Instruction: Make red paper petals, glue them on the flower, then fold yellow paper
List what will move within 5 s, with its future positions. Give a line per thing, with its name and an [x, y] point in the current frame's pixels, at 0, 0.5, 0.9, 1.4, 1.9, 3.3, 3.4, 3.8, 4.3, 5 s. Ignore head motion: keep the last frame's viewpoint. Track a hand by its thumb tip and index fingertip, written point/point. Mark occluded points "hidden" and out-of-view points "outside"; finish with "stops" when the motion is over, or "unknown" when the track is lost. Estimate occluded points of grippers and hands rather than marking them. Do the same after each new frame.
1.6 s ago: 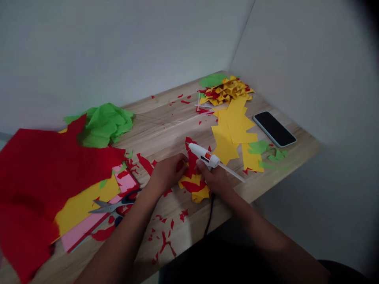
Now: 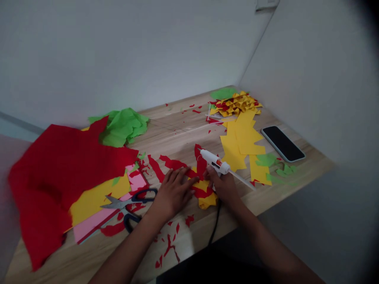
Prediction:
white hot glue gun: [216, 163] [217, 164] [235, 169] [244, 180] [230, 184] [222, 181] [222, 180] [222, 178] [222, 176] [238, 165]
left hand: [191, 190]/[197, 179] [192, 186]/[196, 178] [194, 180]/[199, 176] [204, 170]/[206, 166] [201, 169]/[200, 171] [199, 169]/[199, 172] [199, 169]/[200, 172] [198, 170]/[200, 172] [198, 170]/[199, 172] [196, 173]/[201, 175]
right hand: [208, 166]/[206, 174] [210, 167]/[208, 173] [227, 172]/[221, 177] [235, 183]/[232, 190] [222, 188]/[218, 186] [215, 187]/[212, 182] [215, 186]/[212, 182] [216, 185]/[213, 186] [215, 182]/[212, 183] [231, 166]/[226, 175]

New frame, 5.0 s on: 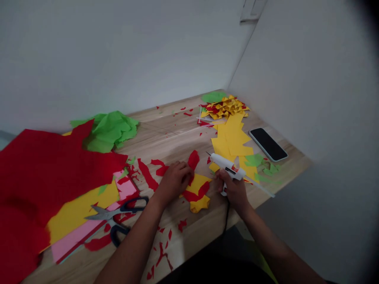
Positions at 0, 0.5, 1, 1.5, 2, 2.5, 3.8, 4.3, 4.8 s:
white hot glue gun: [228, 167] [231, 169] [232, 169] [231, 169] [233, 169] [224, 180] outside outside outside
long red paper petal: [162, 170] [161, 169] [161, 169] [163, 169] [167, 173] [171, 175] stops
long red paper petal: [147, 174] [147, 174] [147, 174] [147, 174] [147, 174] [147, 174] [147, 174] [147, 182] [166, 164]
left hand: [188, 176]/[192, 178] [192, 180]/[195, 173] [191, 179]/[197, 173] [191, 182]/[196, 178] [193, 190]/[197, 186] [183, 198]/[180, 197] outside unknown
right hand: [221, 169]/[217, 178] [221, 171]/[217, 179] [221, 172]/[218, 179] [220, 173]/[217, 180] [221, 172]/[217, 179] [204, 192]/[200, 186] [149, 190]/[151, 184] [161, 193]/[157, 196] [174, 167]/[176, 160]

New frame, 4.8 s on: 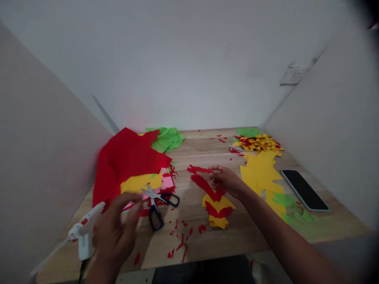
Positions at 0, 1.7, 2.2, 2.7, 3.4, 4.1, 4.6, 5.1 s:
white hot glue gun: [85, 227] [85, 227] [85, 227] [165, 207] [243, 210] [235, 201] [236, 202] [236, 199]
long red paper petal: [203, 170] [208, 175] [210, 175] [210, 175] [209, 170] stops
left hand: [138, 204]/[136, 194] [190, 209]/[186, 218] unknown
right hand: [211, 172]/[211, 168] [217, 187]/[214, 182] [186, 206]/[180, 201] [153, 234]/[154, 216] [235, 216]/[235, 219] [230, 206]/[230, 206] [231, 208]/[232, 211] [230, 204]/[232, 212]

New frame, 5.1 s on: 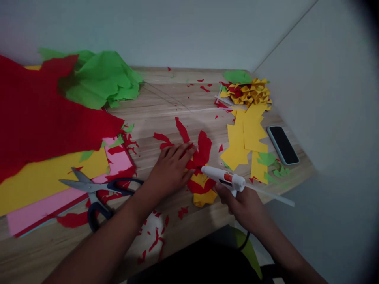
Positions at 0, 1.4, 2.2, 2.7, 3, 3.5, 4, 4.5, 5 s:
white hot glue gun: [226, 179] [225, 177] [245, 174] [253, 167] [199, 191] outside outside outside outside
long red paper petal: [185, 136] [179, 137] [184, 141] [191, 144] [59, 132] hidden hidden [199, 166] [212, 139]
left hand: [193, 169]/[196, 148] [194, 150]/[194, 150] [192, 146]/[192, 146] [185, 144]/[183, 144] unknown
right hand: [217, 185]/[216, 188] [217, 184]/[215, 182] [233, 178]/[226, 181] [246, 180]/[233, 175] [184, 231]/[181, 200] outside [34, 270]/[23, 267] [199, 169]/[199, 175] [218, 140]/[216, 144]

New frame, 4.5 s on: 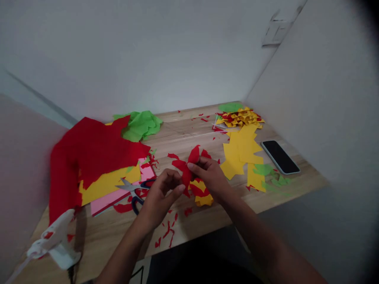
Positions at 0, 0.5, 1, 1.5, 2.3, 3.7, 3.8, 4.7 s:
long red paper petal: [191, 166] [203, 153] [202, 160] [201, 158] [201, 159] [201, 159] [203, 157] [205, 156]
left hand: [185, 185]/[180, 181] [200, 167]/[196, 173] [192, 175]/[194, 174] [196, 191]/[198, 186] [197, 186]/[199, 177] [196, 184]/[200, 175] [197, 180]/[200, 174] [195, 176]/[199, 174]
right hand: [187, 165]/[189, 171] [202, 152]/[203, 155] [200, 161]/[201, 164] [197, 165]/[198, 168] [196, 168]/[195, 167] [212, 148]/[204, 145] stops

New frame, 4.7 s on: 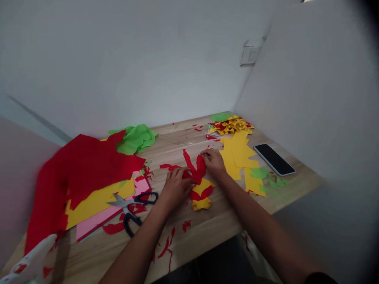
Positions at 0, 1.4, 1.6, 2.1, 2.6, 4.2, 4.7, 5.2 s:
yellow and red paper flower: [201, 192] [201, 192] [201, 190] [187, 174] [189, 174] [196, 179] stops
long red paper petal: [201, 164] [199, 166] [202, 164] [193, 155] [193, 149] [191, 158] stops
large red paper sheet: [83, 170] [83, 170] [83, 170] [83, 170] [83, 170] [82, 165] [63, 172] [45, 191]
dark-handled scissors: [126, 204] [126, 204] [126, 204] [126, 204] [126, 204] [126, 204] [129, 202] [128, 213]
left hand: [192, 185]/[196, 182] [180, 177]/[174, 188] [188, 187]/[182, 188] [180, 169]/[176, 172] [185, 169]/[186, 169] [115, 174]/[114, 176] [77, 176]/[85, 172] [62, 183]/[77, 185]
right hand: [206, 155]/[200, 155] [201, 159]/[200, 155] [207, 156]/[205, 158] [203, 153]/[204, 164] [192, 165]/[194, 167] [203, 156]/[201, 160] [124, 230]/[125, 217] [124, 239]/[129, 215]

